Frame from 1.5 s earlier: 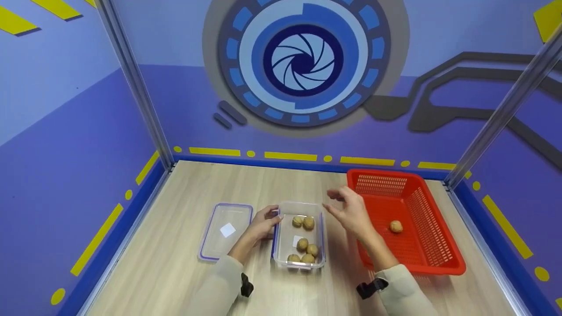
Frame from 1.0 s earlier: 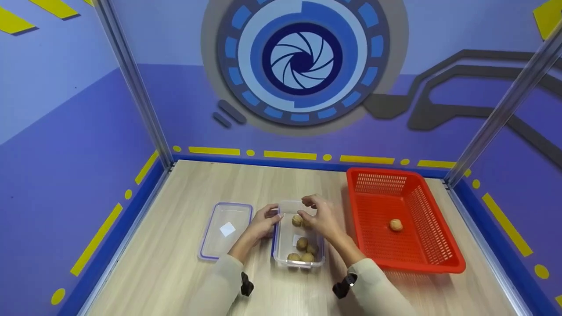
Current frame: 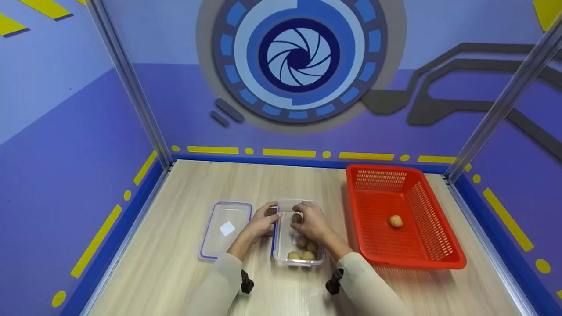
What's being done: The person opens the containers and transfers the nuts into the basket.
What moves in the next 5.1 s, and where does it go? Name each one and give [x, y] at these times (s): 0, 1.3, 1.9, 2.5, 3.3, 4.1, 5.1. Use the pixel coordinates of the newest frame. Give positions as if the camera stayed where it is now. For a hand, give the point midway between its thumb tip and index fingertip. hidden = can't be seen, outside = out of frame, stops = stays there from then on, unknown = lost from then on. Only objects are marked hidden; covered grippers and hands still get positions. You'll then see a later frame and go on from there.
small tan walnut: [297, 219] [296, 221] [295, 217] [303, 209] [347, 197] [364, 197] [363, 204]
right hand: [296, 219] [296, 223] [294, 217] [304, 211] [348, 199] [366, 198] [365, 204]

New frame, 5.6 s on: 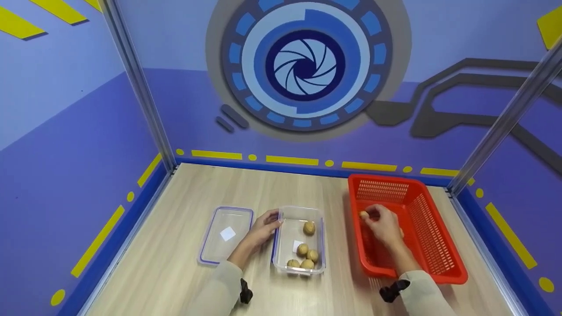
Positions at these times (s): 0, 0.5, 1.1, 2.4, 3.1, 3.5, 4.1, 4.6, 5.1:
right hand: [366, 215] [368, 211] [352, 200] [308, 224] [309, 228] [310, 231] [309, 230] [308, 231] [307, 226]

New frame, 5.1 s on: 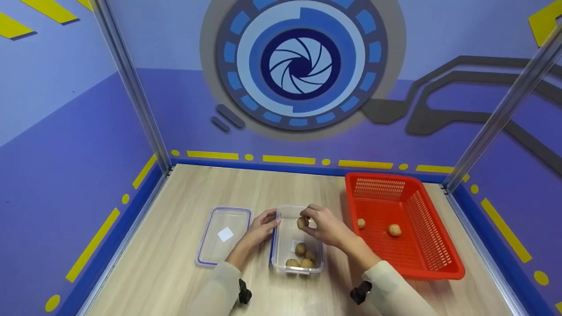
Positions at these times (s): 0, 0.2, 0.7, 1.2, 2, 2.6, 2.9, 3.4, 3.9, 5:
tan walnut: [302, 222] [310, 218] [334, 210] [356, 202] [365, 209] [363, 212] [362, 213] [363, 213] [369, 256] [369, 256]
right hand: [305, 225] [311, 222] [336, 213] [359, 206] [369, 210] [367, 214] [366, 214] [365, 215] [365, 214] [329, 215]

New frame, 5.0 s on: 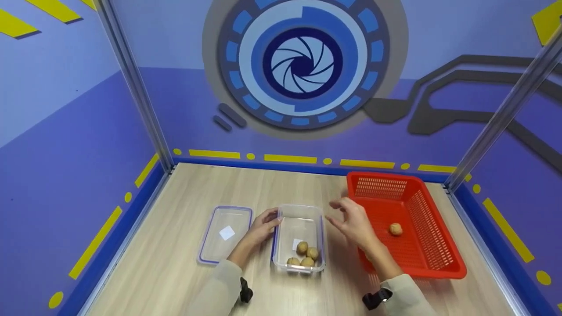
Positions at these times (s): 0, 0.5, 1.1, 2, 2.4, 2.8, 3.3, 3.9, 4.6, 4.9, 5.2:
tan walnut: [302, 248] [302, 248] [302, 248] [302, 247] [301, 248] [300, 246] [300, 245] [299, 241] [302, 233] [316, 226] [335, 215]
right hand: [330, 214] [306, 229] [299, 244] [302, 249] [303, 248] [301, 246] [301, 245] [300, 242] [303, 234] [319, 228] [337, 217]

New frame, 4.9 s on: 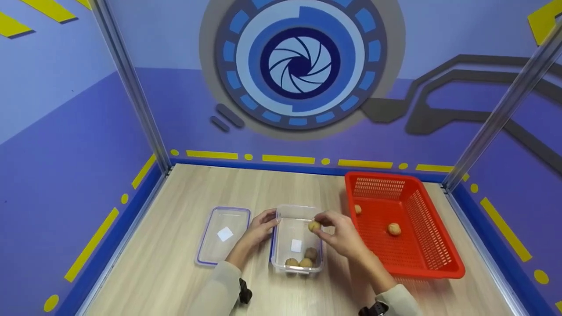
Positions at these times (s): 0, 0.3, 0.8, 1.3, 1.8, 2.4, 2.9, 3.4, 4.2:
tan walnut: [314, 226] [333, 215] [359, 203] [364, 205] [363, 208] [361, 213] [361, 213] [366, 218] [377, 226]
right hand: [317, 228] [335, 217] [363, 205] [369, 207] [367, 209] [365, 214] [365, 214] [365, 213] [340, 213]

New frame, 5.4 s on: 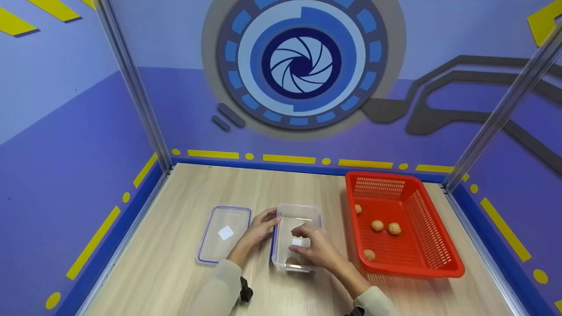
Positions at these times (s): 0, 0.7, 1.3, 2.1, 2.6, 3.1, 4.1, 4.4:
tan walnut: [292, 262] hidden hidden [292, 260] [291, 258] [291, 256] [304, 235] [317, 223]
right hand: [294, 244] [290, 255] [290, 257] [292, 260] [293, 257] [292, 253] [305, 235] [318, 223]

